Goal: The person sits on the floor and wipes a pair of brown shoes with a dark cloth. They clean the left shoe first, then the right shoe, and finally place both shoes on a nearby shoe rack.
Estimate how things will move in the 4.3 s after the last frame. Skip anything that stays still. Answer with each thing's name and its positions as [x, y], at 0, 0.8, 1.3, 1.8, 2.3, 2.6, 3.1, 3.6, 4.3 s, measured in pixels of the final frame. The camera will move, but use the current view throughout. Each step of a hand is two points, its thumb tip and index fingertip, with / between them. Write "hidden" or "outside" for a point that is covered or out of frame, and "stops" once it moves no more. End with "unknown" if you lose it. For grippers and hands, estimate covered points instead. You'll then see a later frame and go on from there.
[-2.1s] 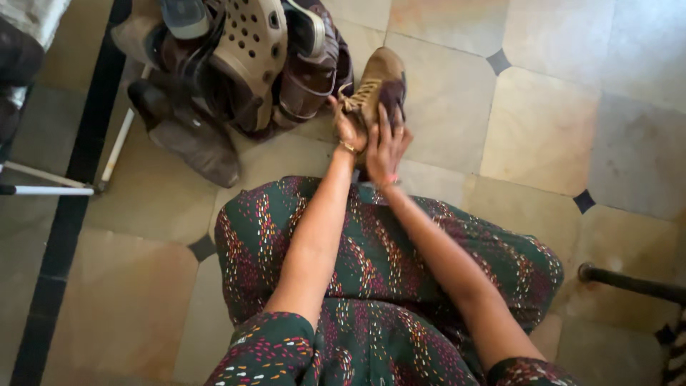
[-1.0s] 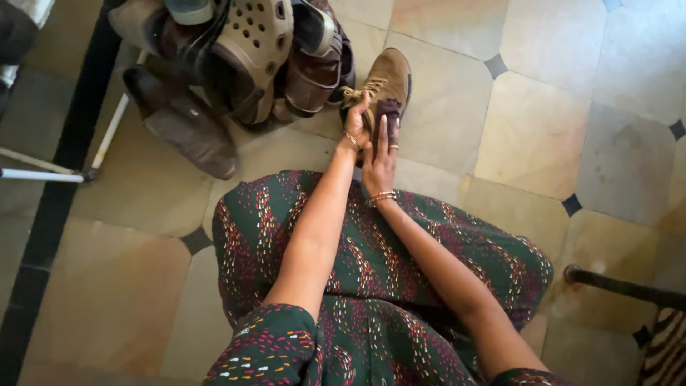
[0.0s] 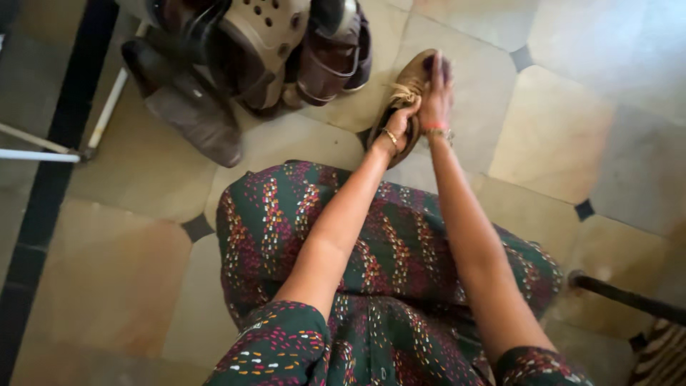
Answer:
brown suede lace-up shoe: [405, 103] [427, 119] [425, 117] [442, 119] [437, 143] [439, 136] [446, 151] [448, 147] [456, 134]
dark maroon cloth: [435, 66] [473, 138] [457, 113] [450, 89] [436, 74] [447, 132] [446, 84] [442, 81] [483, 126]
left hand: [418, 97]/[429, 95] [444, 126]/[447, 127] [424, 116]/[422, 112] [425, 77]/[416, 80] [418, 79]/[429, 77] [419, 84]/[426, 95] [441, 93]/[439, 88] [440, 91]/[435, 92] [470, 135]/[453, 129]
right hand: [428, 84]/[436, 54] [480, 139]/[490, 117] [456, 144]/[453, 120] [438, 110]/[440, 82] [429, 106]/[422, 82] [443, 172]/[437, 143] [445, 84]/[444, 65] [442, 90]/[437, 70] [489, 156]/[480, 128]

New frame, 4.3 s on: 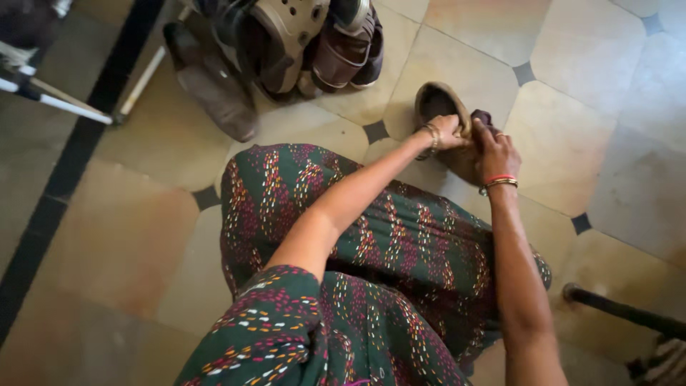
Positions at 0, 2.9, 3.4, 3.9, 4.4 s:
brown suede lace-up shoe: [456, 134] [495, 119] [492, 126] stops
dark maroon cloth: [480, 123] [446, 133] [460, 151] [473, 121] [442, 93]
left hand: [468, 134]/[453, 129] [460, 14]/outside [398, 154]/[396, 151] [425, 147]/[415, 144] [413, 121]/[415, 123]
right hand: [485, 152]/[477, 124] [446, 138]/[440, 128] [469, 150]/[469, 144] [482, 124]/[495, 119] [430, 105]/[442, 92]

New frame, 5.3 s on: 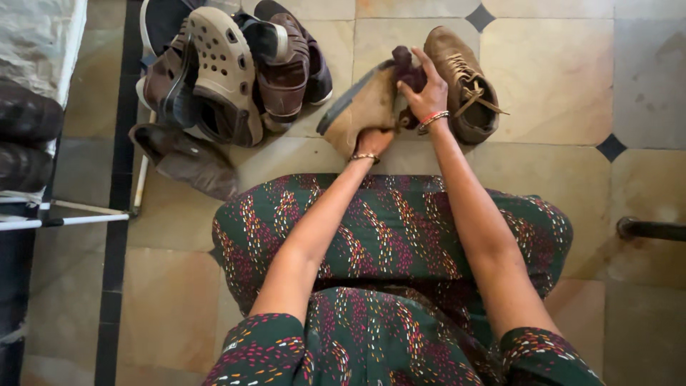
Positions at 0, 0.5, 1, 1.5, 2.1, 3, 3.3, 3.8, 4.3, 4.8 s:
brown suede lace-up shoe: [367, 107] [367, 110] [373, 112] [377, 110] [382, 111] [370, 113] [381, 110] [390, 101] [388, 96] [386, 86]
dark maroon cloth: [408, 71] [370, 99] [386, 79] [386, 94] [383, 110] [361, 121] [402, 79] [398, 60] [402, 55] [389, 76]
left hand: [397, 126]/[388, 120] [406, 123]/[396, 101] [413, 120]/[404, 106] [413, 131]/[406, 115] [413, 127]/[407, 114] [373, 105]/[362, 107] [405, 104]/[406, 102] [410, 94]/[411, 93] [409, 93]/[410, 94] [383, 85]/[396, 74]
right hand: [401, 84]/[416, 52] [372, 109]/[366, 104] [394, 87]/[382, 79] [396, 100]/[381, 94] [392, 120]/[381, 116] [366, 125]/[356, 124] [410, 82]/[400, 69] [406, 64]/[399, 49] [409, 72]/[405, 48] [391, 98]/[396, 70]

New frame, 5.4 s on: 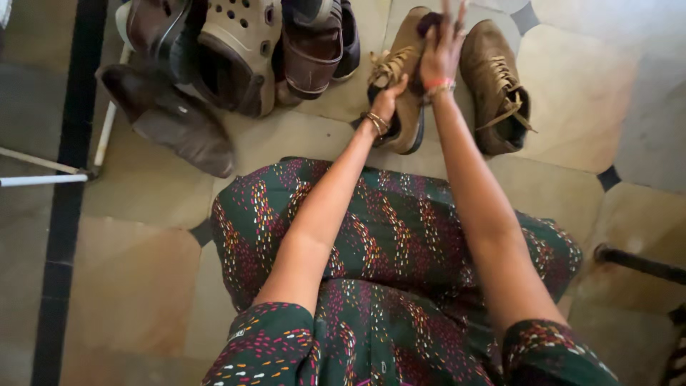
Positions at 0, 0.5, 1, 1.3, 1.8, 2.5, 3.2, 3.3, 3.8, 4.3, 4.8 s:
dark maroon cloth: [431, 26] [411, 94] [432, 25] [428, 21] [414, 107] [430, 38] [413, 129] [420, 140] [446, 32] [439, 31] [418, 107]
left hand: [404, 76]/[408, 71] [403, 73]/[413, 76] [416, 74]/[420, 73] [414, 72]/[417, 79] [409, 68]/[413, 66] [421, 69]/[417, 89] [409, 63]/[410, 59] [411, 64]/[411, 62] [407, 61]/[410, 52] [395, 59]/[397, 49] [394, 59]/[399, 48]
right hand: [434, 24]/outside [403, 123]/[406, 95] [437, 34]/[442, 0] [432, 35]/[441, 6] [411, 133]/[423, 103] [439, 30]/[450, 9] [414, 151]/[424, 123] [436, 135]/[440, 117] [440, 51]/[461, 26] [429, 64]/[450, 32] [408, 133]/[427, 104]

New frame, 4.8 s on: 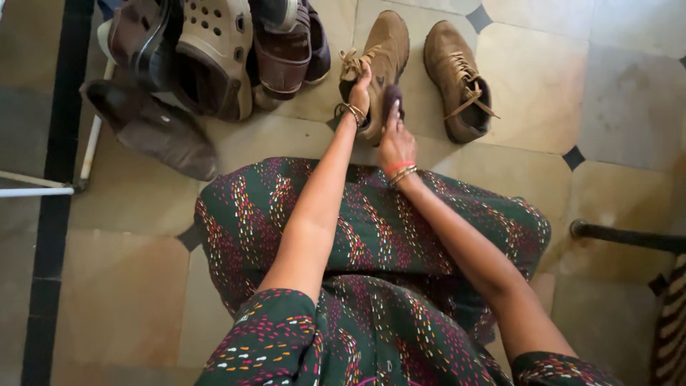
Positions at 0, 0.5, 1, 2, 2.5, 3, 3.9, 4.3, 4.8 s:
brown suede lace-up shoe: [378, 73] [382, 85] [387, 109] [380, 116] [377, 107] [375, 116] [379, 111] stops
dark maroon cloth: [392, 103] [403, 137] [403, 69] [398, 72] [371, 106] [399, 64] [401, 65] [385, 82] [386, 67]
left hand: [367, 61]/[371, 52] [395, 90]/[383, 86] [408, 136]/[403, 102] [407, 141]/[406, 120] [402, 143]/[396, 123] [400, 143]/[395, 131] [405, 143]/[400, 129] [402, 131]/[396, 116] [404, 126]/[401, 107]
right hand: [385, 129]/[401, 100] [419, 126]/[421, 114] [403, 86]/[401, 63] [398, 93]/[392, 72] [396, 111]/[386, 103] [394, 84]/[387, 67] [402, 75]/[408, 56] [378, 100]/[368, 91] [393, 77]/[392, 64]

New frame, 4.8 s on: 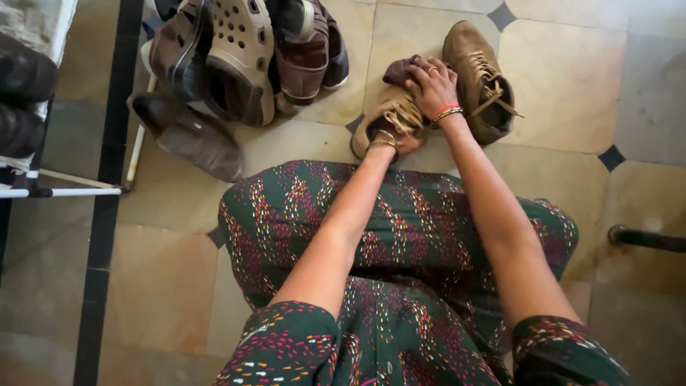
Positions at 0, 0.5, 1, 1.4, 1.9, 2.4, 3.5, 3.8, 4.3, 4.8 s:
brown suede lace-up shoe: [396, 114] [393, 111] [397, 114] [395, 112] [395, 109] [393, 100] [382, 92] [371, 87] [370, 91] [375, 92]
dark maroon cloth: [403, 72] [413, 69] [407, 72] [421, 62] [433, 76] [436, 53] [408, 95] [395, 129] [378, 62] [384, 48]
left hand: [423, 130]/[421, 110] [419, 120]/[420, 102] [425, 130]/[417, 114] [419, 124]/[415, 115] [413, 121]/[418, 125] [413, 106]/[411, 106] [400, 92]/[410, 98] [365, 79]/[380, 76] [366, 78]/[383, 72] [374, 76]/[386, 67]
right hand: [410, 82]/[409, 68] [415, 79]/[424, 64] [407, 80]/[410, 54] [418, 75]/[421, 59] [426, 89]/[432, 75] [430, 66]/[435, 51] [406, 97]/[408, 93] [397, 105]/[403, 101] [374, 83]/[384, 57] [385, 76]/[383, 52]

